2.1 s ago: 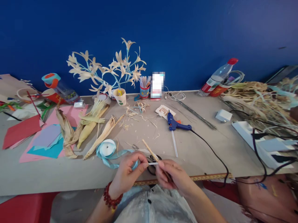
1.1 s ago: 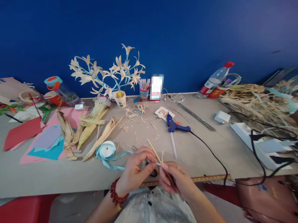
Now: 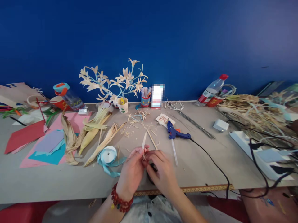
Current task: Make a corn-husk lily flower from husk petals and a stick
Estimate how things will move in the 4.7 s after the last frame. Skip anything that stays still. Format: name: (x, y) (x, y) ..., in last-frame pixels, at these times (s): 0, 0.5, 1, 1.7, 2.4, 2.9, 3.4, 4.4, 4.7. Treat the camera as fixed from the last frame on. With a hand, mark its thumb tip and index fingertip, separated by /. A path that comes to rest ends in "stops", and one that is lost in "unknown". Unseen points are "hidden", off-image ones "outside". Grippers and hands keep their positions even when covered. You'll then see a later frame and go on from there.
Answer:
black-handled scissors: (151, 170) (151, 170) (151, 169) (159, 174) (152, 178) (151, 173) (151, 169) (158, 163) (159, 165)
narrow corn-husk petal strip: (144, 144) (143, 147) (134, 142) (131, 140) (130, 141) (129, 142) (129, 145) (140, 145) (144, 143)
left hand: (142, 150)/(143, 151) (142, 155)/(141, 155) (135, 148)/(133, 147) (132, 143)/(129, 143) (131, 144)/(130, 144) (133, 144)/(130, 146) (136, 147)/(133, 149) (144, 150)/(143, 149) (147, 155)/(147, 145)
right hand: (147, 163)/(145, 162) (148, 167)/(146, 166) (156, 174)/(157, 171) (160, 185)/(160, 179) (149, 193)/(156, 186) (148, 183)/(155, 182) (152, 179)/(154, 178) (158, 172)/(159, 172) (157, 173)/(160, 171)

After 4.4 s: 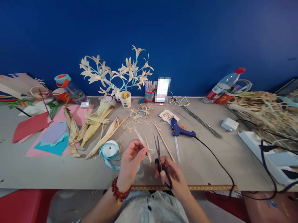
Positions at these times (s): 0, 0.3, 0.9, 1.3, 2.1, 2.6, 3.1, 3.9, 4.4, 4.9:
black-handled scissors: (160, 161) (160, 162) (174, 147) (162, 162) (155, 169) (155, 169) (156, 170) (165, 147) (166, 147) (169, 149)
narrow corn-husk petal strip: (142, 141) (146, 140) (158, 157) (150, 146) (150, 148) (150, 148) (149, 147) (153, 158) (152, 155) (150, 158)
left hand: (146, 147)/(145, 145) (149, 152)/(149, 142) (156, 163)/(157, 165) (149, 153)/(148, 155) (148, 153)/(148, 157) (148, 153)/(148, 158) (148, 154)/(148, 158) (153, 159)/(152, 163) (149, 157)/(150, 150) (144, 156)/(146, 151)
right hand: (160, 170)/(160, 169) (159, 171)/(162, 168) (159, 154)/(166, 150) (158, 171)/(162, 170) (149, 180)/(159, 179) (149, 179)/(160, 179) (149, 180)/(161, 180) (152, 160)/(160, 153) (154, 158)/(159, 152) (156, 157)/(161, 152)

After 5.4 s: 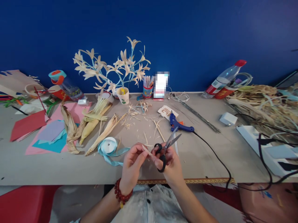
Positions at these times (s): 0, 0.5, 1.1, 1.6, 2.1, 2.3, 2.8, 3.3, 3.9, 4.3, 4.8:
black-handled scissors: (166, 147) (153, 164) (153, 165) (154, 166) (156, 163) (167, 153) (167, 149) (162, 145) (149, 154) (150, 159) (150, 159)
narrow corn-husk petal strip: (148, 151) (146, 152) (146, 154) (147, 156) (145, 150) (147, 152) (148, 155) (146, 148) (144, 141) (148, 148) (149, 148)
left hand: (146, 151)/(147, 155) (145, 153)/(144, 157) (146, 154)/(144, 158) (145, 154)/(143, 158) (144, 149)/(142, 154) (145, 150)/(144, 155) (146, 154)/(148, 155) (138, 149)/(144, 147) (142, 141)/(142, 145) (145, 147)/(146, 151) (144, 149)/(148, 146)
right hand: (150, 157)/(157, 152) (154, 179)/(158, 172) (154, 178)/(159, 173) (153, 176)/(161, 173) (156, 176)/(158, 170) (155, 163)/(160, 156) (152, 158)/(157, 152) (152, 153)/(157, 152) (153, 155)/(156, 151) (151, 148)/(151, 150) (156, 150)/(155, 152)

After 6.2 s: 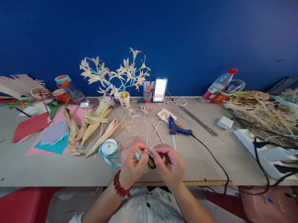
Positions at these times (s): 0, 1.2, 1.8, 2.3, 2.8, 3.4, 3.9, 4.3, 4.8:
left hand: (145, 149)/(148, 152) (143, 150)/(147, 151) (148, 153)/(152, 153) (146, 154)/(148, 158) (145, 154)/(147, 158) (144, 154)/(147, 158) (143, 152)/(145, 156) (143, 150)/(146, 155) (143, 149)/(145, 153)
right hand: (155, 152)/(154, 154) (157, 152)/(156, 155) (155, 153)/(153, 153) (159, 150)/(158, 153) (157, 150)/(156, 153) (159, 149)/(157, 149) (161, 148)/(159, 148) (154, 147)/(153, 150) (154, 146)/(153, 149)

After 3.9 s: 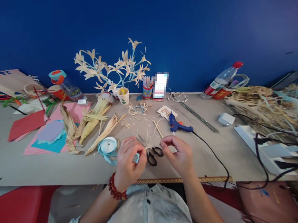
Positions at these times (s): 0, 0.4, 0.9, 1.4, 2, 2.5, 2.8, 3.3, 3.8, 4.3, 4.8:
narrow corn-husk petal strip: (152, 147) (149, 147) (148, 146) (148, 146) (152, 145) (152, 145) (150, 148) (154, 148) (149, 152) (149, 139) (138, 115)
left hand: (143, 150)/(146, 155) (143, 149)/(146, 153) (143, 147)/(146, 151) (144, 148)/(146, 150) (136, 147)/(139, 149) (138, 147)/(141, 150) (146, 148)/(149, 150) (144, 148)/(147, 151) (142, 151)/(150, 149) (136, 145)/(141, 143) (136, 149)/(142, 149)
right hand: (162, 145)/(160, 146) (154, 145)/(154, 148) (155, 144)/(154, 147) (153, 146)/(152, 149) (158, 146)/(157, 150) (158, 147)/(157, 151) (155, 149)/(154, 151) (163, 145)/(162, 149) (153, 152)/(154, 156) (153, 141)/(152, 144) (141, 115)/(140, 117)

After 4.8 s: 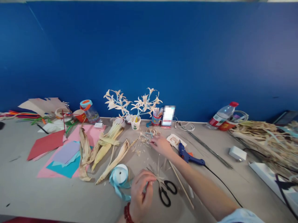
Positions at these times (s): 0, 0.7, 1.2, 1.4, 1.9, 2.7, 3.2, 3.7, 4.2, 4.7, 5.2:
left hand: (150, 182)/(157, 182) (154, 183)/(161, 185) (154, 182)/(161, 184) (154, 183)/(161, 184) (153, 185)/(161, 187) (124, 158)/(127, 155) (142, 139)/(141, 140) (140, 139)/(138, 141) (142, 142)/(141, 142) (147, 141)/(147, 143) (142, 141)/(145, 141)
right hand: (151, 142)/(150, 144) (154, 140)/(151, 141) (152, 141)/(148, 141) (152, 140)/(148, 138) (168, 172)/(167, 178) (170, 180)/(167, 184) (178, 181)/(174, 184) (175, 178)/(171, 181) stops

